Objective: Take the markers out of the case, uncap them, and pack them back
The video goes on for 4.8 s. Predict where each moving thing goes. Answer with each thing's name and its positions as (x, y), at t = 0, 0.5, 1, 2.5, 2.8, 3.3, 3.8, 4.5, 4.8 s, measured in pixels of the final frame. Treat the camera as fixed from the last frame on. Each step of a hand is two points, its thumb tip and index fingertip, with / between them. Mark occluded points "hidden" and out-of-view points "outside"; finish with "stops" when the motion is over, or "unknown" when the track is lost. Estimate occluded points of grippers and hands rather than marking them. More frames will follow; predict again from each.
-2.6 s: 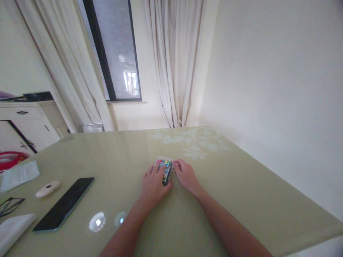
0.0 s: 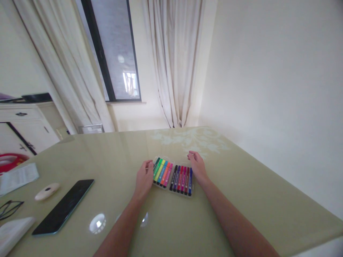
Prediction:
clear plastic marker case: (173, 177) (191, 186) (196, 187) stops
pair of green markers: (158, 169) (174, 187) (177, 190) (179, 184) (179, 180) (177, 175) (176, 176) (144, 170) (143, 170)
yellow and light blue marker pair: (162, 171) (178, 187) (183, 187) stops
orange and pink marker pair: (167, 174) (186, 190) (191, 190) stops
black and purple marker pair: (175, 178) (197, 197) hidden hidden hidden hidden hidden hidden hidden
red and magenta marker pair: (182, 180) (202, 177) (205, 177) stops
brown marker: (187, 181) (206, 180) (211, 182) stops
dark blue marker: (191, 181) (210, 182) (215, 183) stops
left hand: (152, 162)/(154, 163) (177, 179)/(177, 177) (186, 207)/(183, 180) (188, 195)/(185, 174) (179, 183)/(183, 172) (176, 178)/(178, 171) (177, 178)/(177, 171) (143, 172)/(141, 173) (145, 172)/(141, 173)
right hand: (190, 153)/(188, 152) (175, 163)/(174, 170) (172, 165)/(175, 174) (178, 156)/(182, 166) (181, 155)/(183, 165) (180, 155)/(182, 165) (178, 156)/(181, 167) (180, 162)/(182, 169) (179, 165)/(180, 170)

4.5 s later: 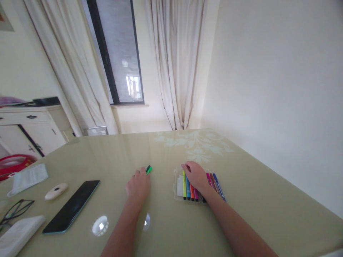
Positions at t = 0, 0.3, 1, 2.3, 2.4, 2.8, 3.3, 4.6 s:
yellow and light blue marker pair: (186, 186) (186, 186) (186, 186) (188, 183) (188, 182) (189, 182) (183, 174) (142, 174)
left hand: (147, 174)/(144, 175) (148, 174)/(145, 175) (181, 186)/(176, 171) (188, 204)/(180, 176) (188, 203)/(180, 176) (188, 203)/(180, 176) (183, 183)/(180, 170) (191, 204)/(185, 178)

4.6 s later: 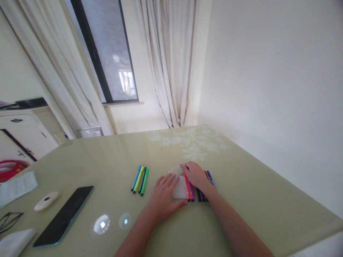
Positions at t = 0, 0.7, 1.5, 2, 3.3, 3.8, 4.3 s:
orange and pink marker pair: (189, 187) (189, 188) (188, 179) (164, 171) (140, 182) stops
black and purple marker pair: (201, 196) (201, 196) (201, 196) (201, 196) (194, 190) (194, 180) (165, 171)
left hand: (188, 204)/(181, 178) (187, 204)/(180, 178) (186, 201)/(178, 175) (161, 178)/(165, 167) (187, 207)/(185, 184) (187, 205)/(183, 179) (160, 180)/(164, 167)
right hand: (181, 164)/(184, 172) (180, 164)/(186, 172) (184, 156)/(190, 167) (180, 157)/(179, 163) (182, 164)/(187, 171) (190, 152)/(194, 165) (181, 157)/(181, 164)

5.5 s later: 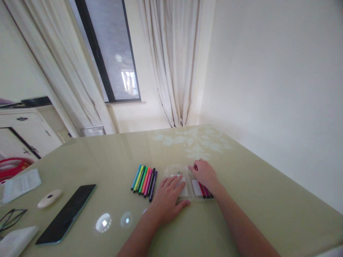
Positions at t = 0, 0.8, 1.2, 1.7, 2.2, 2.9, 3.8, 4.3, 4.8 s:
red and magenta marker pair: (205, 190) (192, 189) (181, 189) (160, 171) (158, 172) (158, 176) stops
brown marker: (207, 187) (207, 187) (207, 187) (207, 187) (207, 187) (210, 189) (194, 178) (176, 171) (165, 171)
dark blue marker: (210, 185) (210, 185) (210, 185) (210, 185) (210, 185) (215, 191) hidden (177, 173) (167, 171)
left hand: (188, 202)/(186, 183) (190, 202)/(187, 183) (188, 194)/(188, 179) (153, 179)/(157, 172) (158, 178)/(158, 174) (187, 199)/(186, 183) (189, 200)/(186, 183) (170, 180)/(173, 170) (161, 180)/(164, 170)

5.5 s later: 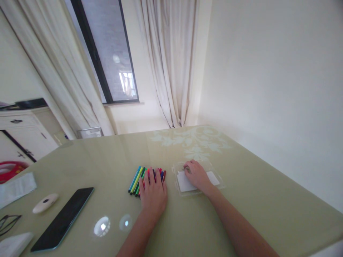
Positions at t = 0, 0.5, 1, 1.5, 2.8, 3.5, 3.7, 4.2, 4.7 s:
clear plastic marker case: (197, 178) (197, 178) (197, 177) (197, 178) (221, 174) (219, 172) stops
pair of green markers: (139, 182) (136, 180) (134, 180) (128, 179) (126, 184) (131, 180) stops
yellow and light blue marker pair: (135, 181) (133, 178) (131, 178) (127, 174) stops
orange and pink marker pair: (146, 175) (143, 177) (137, 188) (125, 187) (122, 193) (130, 185) stops
black and purple marker pair: (153, 174) (151, 175) (139, 194) (125, 193) (120, 203) (130, 190) stops
red and magenta marker pair: (160, 173) (156, 177) (157, 173) (150, 175) (150, 178) (140, 186) stops
brown marker: (165, 176) (161, 177) (163, 173) (156, 178) (154, 182) (159, 179) (158, 177) stops
dark blue marker: (162, 176) (157, 180) hidden hidden hidden (133, 198) stops
brown marker cap: hidden hidden hidden hidden hidden (166, 178) (166, 175) (170, 175) (179, 166)
left hand: (161, 182)/(158, 170) (159, 181)/(146, 170) (158, 169)/(143, 166) (153, 173)/(141, 165) (152, 174)/(141, 167) (163, 180)/(164, 181) (165, 178)/(166, 179) (167, 179)/(168, 180) (162, 184)/(165, 173)
right hand: (187, 170)/(184, 169) (187, 170)/(184, 169) (187, 170)/(184, 169) (187, 169)/(184, 169) (205, 161)/(201, 159) (170, 178)/(165, 176) (168, 178)/(164, 177) (169, 175)/(168, 178) (180, 167)/(178, 167)

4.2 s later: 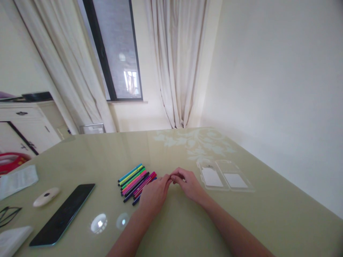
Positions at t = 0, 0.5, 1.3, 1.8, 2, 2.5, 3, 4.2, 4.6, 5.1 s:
red and magenta marker pair: (144, 185) (144, 185) (144, 185) (144, 185) (144, 185) (144, 185) (144, 185) (144, 185) (144, 185) (155, 177)
brown marker: (168, 178) (164, 178) (175, 196) (180, 200) stops
dark blue marker: (137, 201) (137, 201) (137, 201) (158, 181) (154, 181) (170, 180) (172, 178) (172, 198) (168, 201) (168, 201)
brown marker cap: (173, 176) (182, 167) (186, 166) (186, 167) (186, 167) (187, 167) hidden hidden hidden hidden
dark blue marker cap: hidden hidden (154, 180) (155, 179) (155, 178) (171, 179) (174, 176) (186, 168) stops
left hand: (169, 180)/(170, 181) (164, 185)/(167, 173) (174, 195)/(174, 194) (159, 180)/(158, 181) (152, 180)/(151, 180) (167, 181)/(167, 181) (171, 180)/(173, 179) (179, 202)/(170, 198) (161, 179)/(159, 182) (154, 179)/(153, 180)
right hand: (171, 176)/(170, 179) (183, 168)/(181, 168) (189, 167)/(186, 168) (191, 168)/(187, 168) (189, 169)/(185, 168) (173, 177)/(171, 175) (175, 175)/(173, 177) (188, 169)/(186, 169) (188, 168)/(186, 168) (186, 169)/(183, 168)

